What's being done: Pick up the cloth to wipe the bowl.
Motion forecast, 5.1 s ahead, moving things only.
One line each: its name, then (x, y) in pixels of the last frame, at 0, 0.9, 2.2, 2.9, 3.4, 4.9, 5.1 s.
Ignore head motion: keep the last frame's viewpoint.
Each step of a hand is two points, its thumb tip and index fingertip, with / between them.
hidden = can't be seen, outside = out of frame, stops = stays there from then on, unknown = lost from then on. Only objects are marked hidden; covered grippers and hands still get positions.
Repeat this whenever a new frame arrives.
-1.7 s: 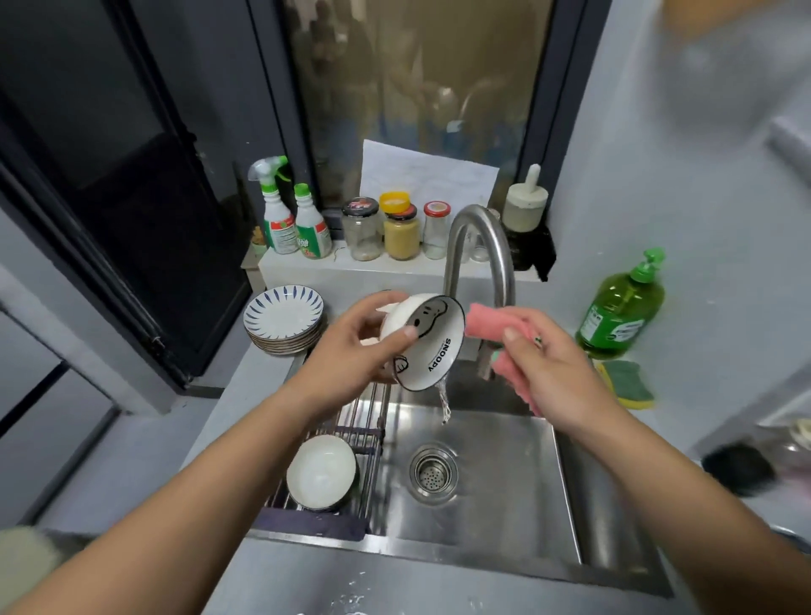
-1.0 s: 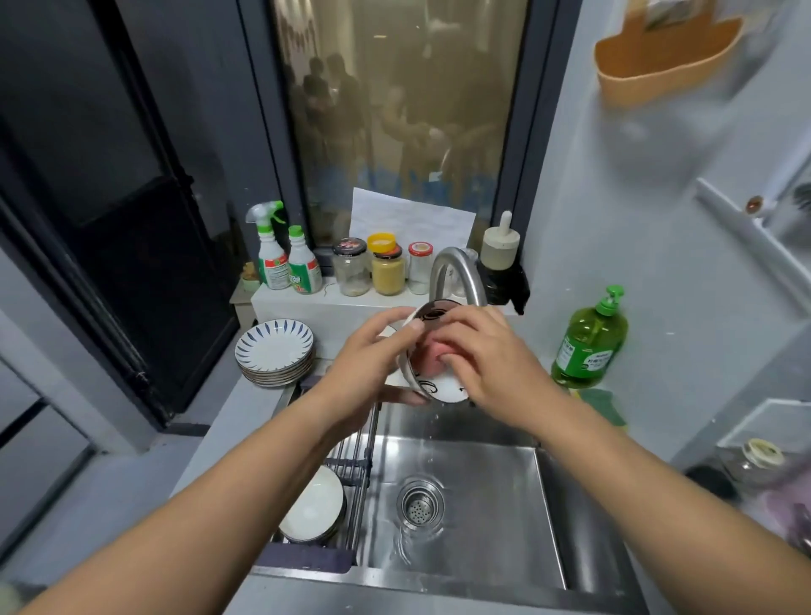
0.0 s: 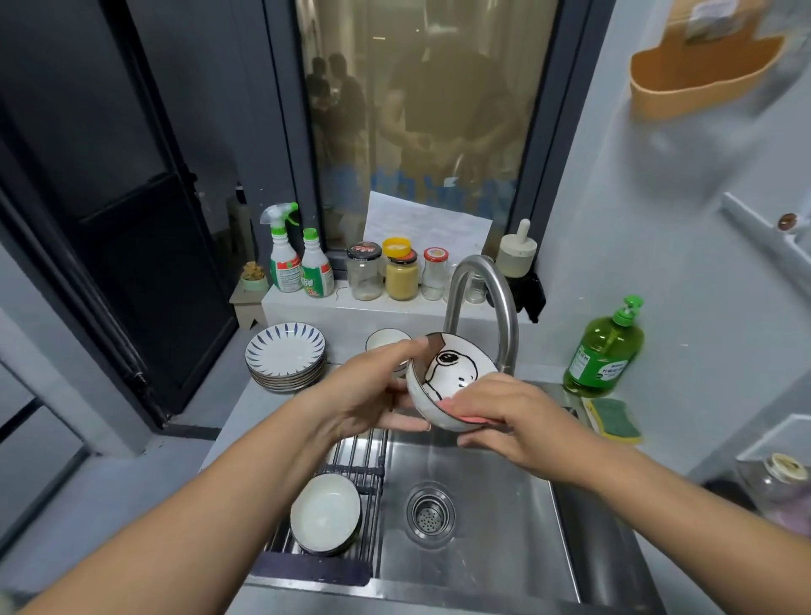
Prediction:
white Snoopy bowl: (450, 379) (427, 398) (455, 407) (465, 409) (421, 363) (400, 354) (402, 374)
pink and green cloth: (464, 410) hidden (510, 431) (424, 387) (472, 357) (419, 368) (421, 342)
left hand: (429, 339)/(441, 362) (424, 366)/(445, 373) (427, 401)/(448, 375) (465, 429)/(449, 378) (430, 373)/(406, 345) (414, 351)/(438, 356) (400, 357)/(426, 364)
right hand: (453, 434)/(439, 402) (426, 439)/(425, 427) (472, 409)/(458, 389) (457, 370)/(427, 353) (470, 347)/(457, 318) (417, 398)/(405, 355) (422, 349)/(419, 321)

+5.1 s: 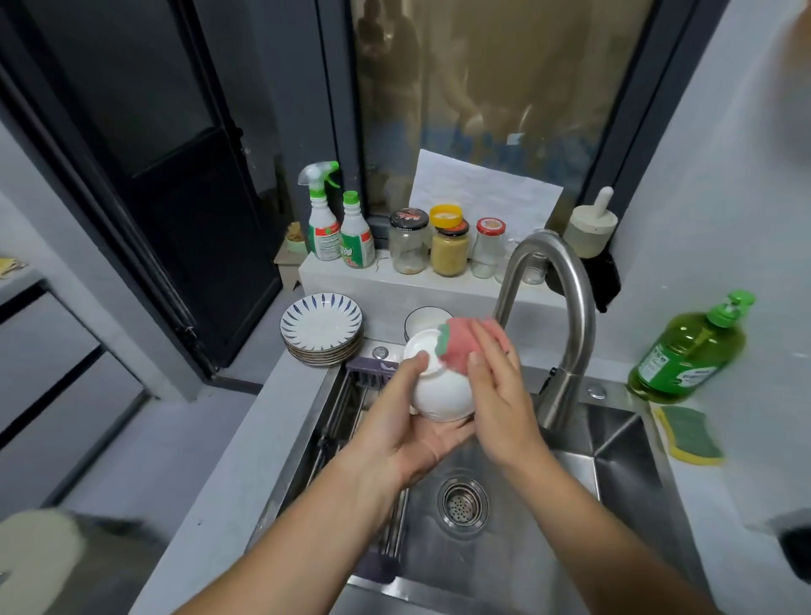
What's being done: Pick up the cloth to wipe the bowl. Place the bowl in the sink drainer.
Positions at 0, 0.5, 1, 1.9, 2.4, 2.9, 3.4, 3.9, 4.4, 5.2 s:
white Snoopy bowl: (441, 375) (411, 359) (426, 309) (431, 320) stops
pink and green cloth: (466, 344) (441, 357) (449, 302) (455, 309) (437, 368) (386, 458) (384, 466) (389, 446) (451, 431) (585, 454)
white ribbed bowl with dark rim: (367, 511) (367, 511) (367, 511) (367, 511) (367, 511) (371, 516) (374, 519) (376, 493) (417, 457) (476, 424)
left hand: (440, 357)/(471, 368) (412, 388)/(401, 336) (425, 331)/(417, 290) (428, 340)/(422, 301) (399, 361)/(383, 335) (329, 542)/(341, 447) (326, 548)/(346, 458) (326, 523)/(339, 434) (370, 457)/(379, 405) (509, 450)/(510, 388)
right hand: (467, 352)/(465, 317) (433, 326)/(412, 340) (450, 304)/(435, 298) (461, 308)/(450, 299) (446, 360)/(433, 349) (391, 452)/(379, 442) (390, 460)/(376, 450) (400, 433)/(383, 425) (464, 418)/(442, 410) (580, 458)/(560, 434)

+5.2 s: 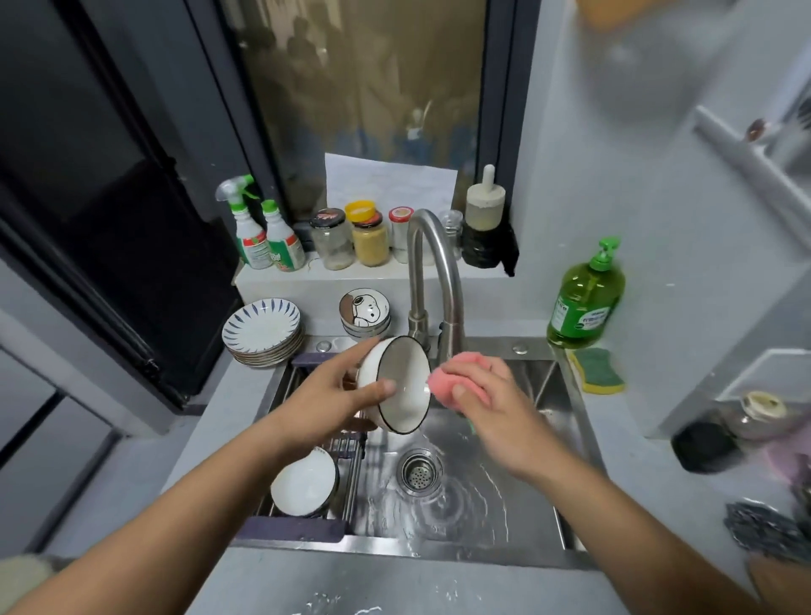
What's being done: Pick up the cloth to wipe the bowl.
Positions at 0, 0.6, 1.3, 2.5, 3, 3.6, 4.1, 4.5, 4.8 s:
pink and green cloth: (456, 379) (352, 409) (380, 389) (370, 373) (376, 372) (373, 380) (365, 380) (378, 379) (395, 364)
white ribbed bowl with dark rim: (397, 384) (390, 373) (386, 359) (390, 348) (399, 355) (393, 358) (387, 371) (382, 369) (392, 374)
left hand: (394, 388)/(394, 339) (352, 376)/(353, 339) (336, 361)/(357, 339) (296, 310)/(386, 337) (304, 307)/(399, 350) (304, 323)/(394, 354) (281, 317)/(384, 371) (295, 328)/(374, 358) (317, 328)/(380, 348)
right hand: (453, 384)/(435, 367) (343, 429)/(341, 399) (337, 406)/(327, 394) (326, 393)/(349, 387) (348, 397)/(363, 381) (336, 407)/(352, 394) (342, 413)/(341, 390) (354, 410)/(338, 380) (364, 387)/(360, 362)

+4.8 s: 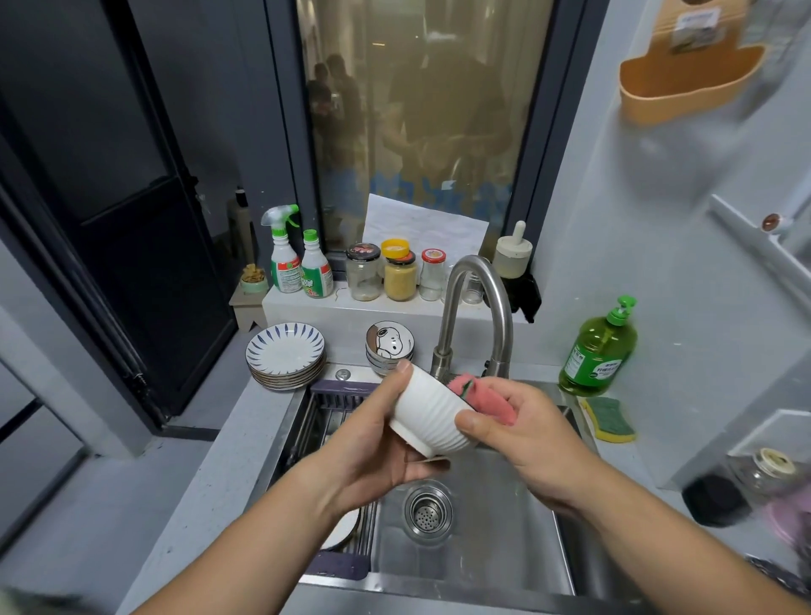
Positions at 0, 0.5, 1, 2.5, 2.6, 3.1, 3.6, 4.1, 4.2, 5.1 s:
pink and green cloth: (484, 398) (508, 389) (439, 386) (462, 366) (449, 360) (445, 363) (487, 397) (472, 382) (466, 375) (466, 355)
white ribbed bowl with dark rim: (430, 411) (446, 395) (424, 397) (446, 415) (442, 414) (437, 409) (434, 393) (422, 383) (423, 385) (446, 394)
left hand: (408, 359)/(455, 383) (440, 423)/(436, 366) (459, 431)/(440, 376) (451, 420)/(439, 384) (453, 422)/(439, 383) (452, 422)/(435, 379) (442, 408)/(429, 370) (432, 390)/(416, 360) (435, 394)/(417, 364) (453, 400)/(441, 373)
right hand: (457, 417)/(446, 394) (481, 379)/(467, 358) (443, 368)/(422, 347) (452, 370)/(442, 354) (455, 366)/(434, 341) (456, 358)/(426, 336) (480, 358)/(458, 365) (476, 375)/(455, 332) (459, 363)/(452, 323) (472, 353)/(449, 335)

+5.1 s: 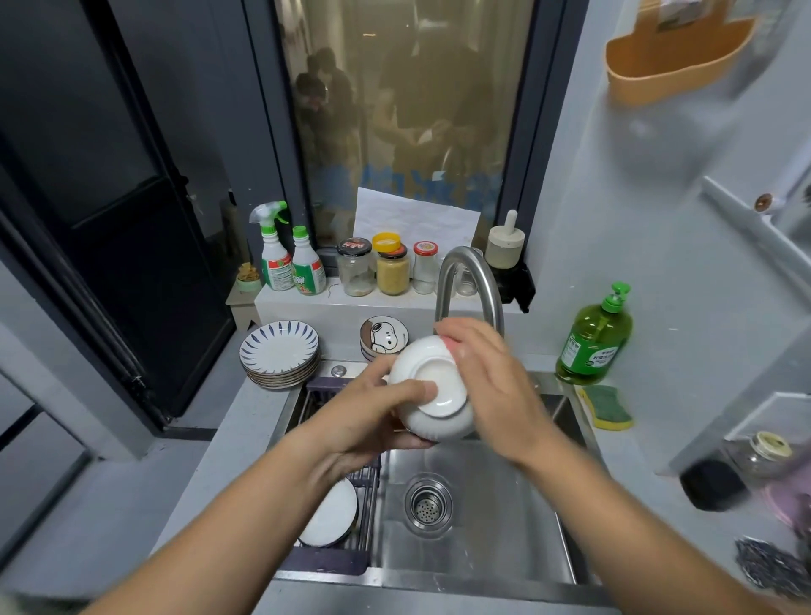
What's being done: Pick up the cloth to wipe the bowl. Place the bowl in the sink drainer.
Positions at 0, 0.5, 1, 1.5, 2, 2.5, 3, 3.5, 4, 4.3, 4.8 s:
pink and green cloth: (451, 347) (462, 349) (478, 365) (447, 343) (419, 409) (375, 352) (395, 322) (402, 323) (401, 325) (381, 416) (352, 480)
white ribbed bowl with dark rim: (433, 388) (424, 368) (458, 407) (422, 385) (375, 391) (351, 347) (375, 317) (381, 326) stops
left hand: (439, 394)/(429, 367) (434, 365)/(449, 355) (458, 418)/(447, 372) (428, 379)/(444, 366) (375, 382)/(368, 373) (349, 313)/(358, 334) (376, 336)/(369, 299) (381, 348)/(374, 311) (371, 345)/(348, 317) (322, 398)/(318, 392) (307, 490)/(309, 479)
right hand: (456, 346)/(435, 328) (451, 369)/(450, 326) (445, 391)/(437, 353) (449, 358)/(431, 333) (410, 352)/(393, 378) (371, 323)/(366, 328) (400, 316)/(388, 319) (406, 320)/(392, 321) (412, 317)/(398, 314) (393, 398)/(378, 401) (363, 462)/(348, 462)

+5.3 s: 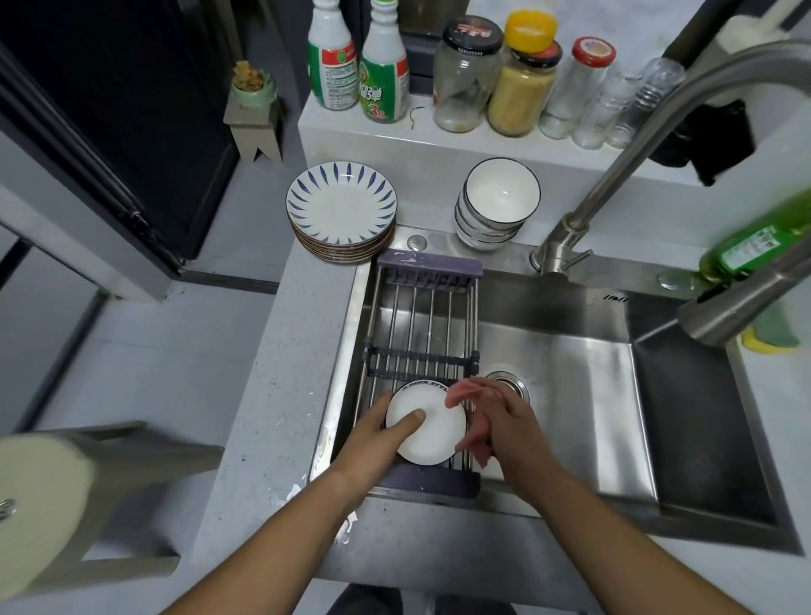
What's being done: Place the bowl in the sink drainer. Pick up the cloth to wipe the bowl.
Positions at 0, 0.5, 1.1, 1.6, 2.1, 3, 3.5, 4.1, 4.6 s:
pink and green cloth: (471, 415) (468, 420) (479, 412) (634, 399) (810, 420) outside outside outside outside
yellow duck bowl with white inside: (426, 422) (421, 419) (426, 397) (508, 379) (601, 333) (672, 321) (664, 320) (666, 350) (652, 368)
left hand: (422, 417)/(420, 401) (434, 402)/(416, 385) (392, 360)/(411, 350) (526, 366)/(513, 315) (726, 400)/(712, 314) (808, 324)/outside (789, 331)/(793, 305) outside/(737, 354) outside
right hand: (485, 392)/(459, 390) (474, 398)/(452, 403) (492, 383)/(462, 385) (654, 371)/(618, 371) outside/(810, 384) outside/(778, 393) outside/(769, 420) outside outside

